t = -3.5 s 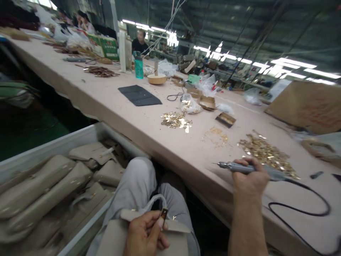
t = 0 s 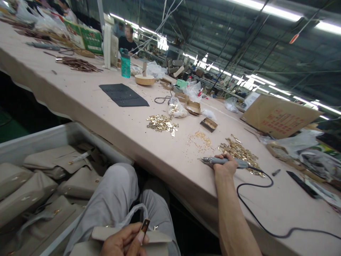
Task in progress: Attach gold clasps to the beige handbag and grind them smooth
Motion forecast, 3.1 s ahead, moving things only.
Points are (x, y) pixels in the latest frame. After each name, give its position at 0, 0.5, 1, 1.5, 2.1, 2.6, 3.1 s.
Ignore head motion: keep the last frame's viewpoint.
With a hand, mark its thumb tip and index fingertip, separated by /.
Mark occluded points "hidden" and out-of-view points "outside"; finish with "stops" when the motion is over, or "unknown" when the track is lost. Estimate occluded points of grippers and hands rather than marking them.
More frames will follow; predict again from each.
grey corded electric rotary tool: (229, 163) (231, 164) (231, 171) (198, 213) (191, 230) (183, 235) (180, 235)
gold clasp: hidden hidden (141, 232) (144, 223) (143, 224) (140, 228) (145, 239)
right hand: (226, 153)/(229, 157) (227, 152)/(230, 159) (232, 160)/(235, 163) (190, 203)/(191, 204) (173, 221)/(177, 219) (156, 234)/(156, 238) outside/(157, 246)

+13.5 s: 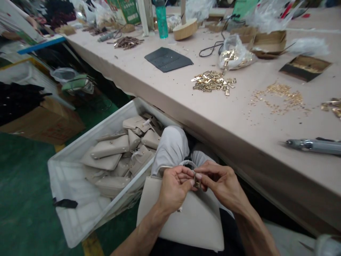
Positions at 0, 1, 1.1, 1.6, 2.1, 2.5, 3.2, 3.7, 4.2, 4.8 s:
left hand: (198, 182)/(194, 177) (199, 182)/(196, 180) (199, 184)/(199, 180) (203, 179)/(206, 172) (204, 179)/(207, 179) (205, 180)/(208, 183) (202, 180)/(205, 185) (203, 181)/(206, 187) (202, 180)/(205, 192) (202, 182)/(207, 190)
right hand: (197, 175)/(194, 175) (202, 187)/(193, 179) (202, 184)/(194, 182) (203, 177)/(200, 184) (207, 178)/(204, 178) (210, 179)/(209, 184) (204, 183)/(202, 181) (203, 181)/(201, 180) (203, 181)/(200, 179) (209, 181)/(202, 178)

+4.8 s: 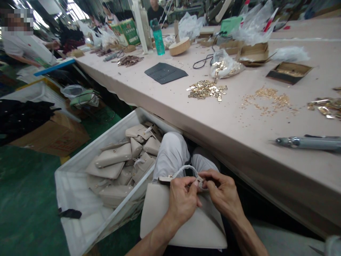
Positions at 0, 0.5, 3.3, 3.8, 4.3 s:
beige handbag: (183, 213) (183, 211) hidden hidden (170, 187)
gold clasp: (200, 183) (197, 183) hidden hidden (190, 172)
gold clasp backing plate: hidden hidden hidden (211, 94) (206, 109)
left hand: (199, 182)/(205, 189) (201, 185)/(204, 182) unknown
right hand: (206, 180)/(199, 178) (200, 176)/(198, 174) (217, 99)/(219, 99) (213, 98)/(209, 94) (207, 113)/(208, 111)

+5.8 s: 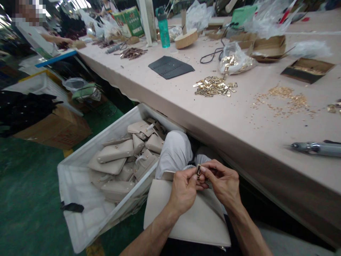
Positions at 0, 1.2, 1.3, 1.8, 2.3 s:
beige handbag: (186, 210) (188, 213) (189, 213) (189, 215) (190, 216)

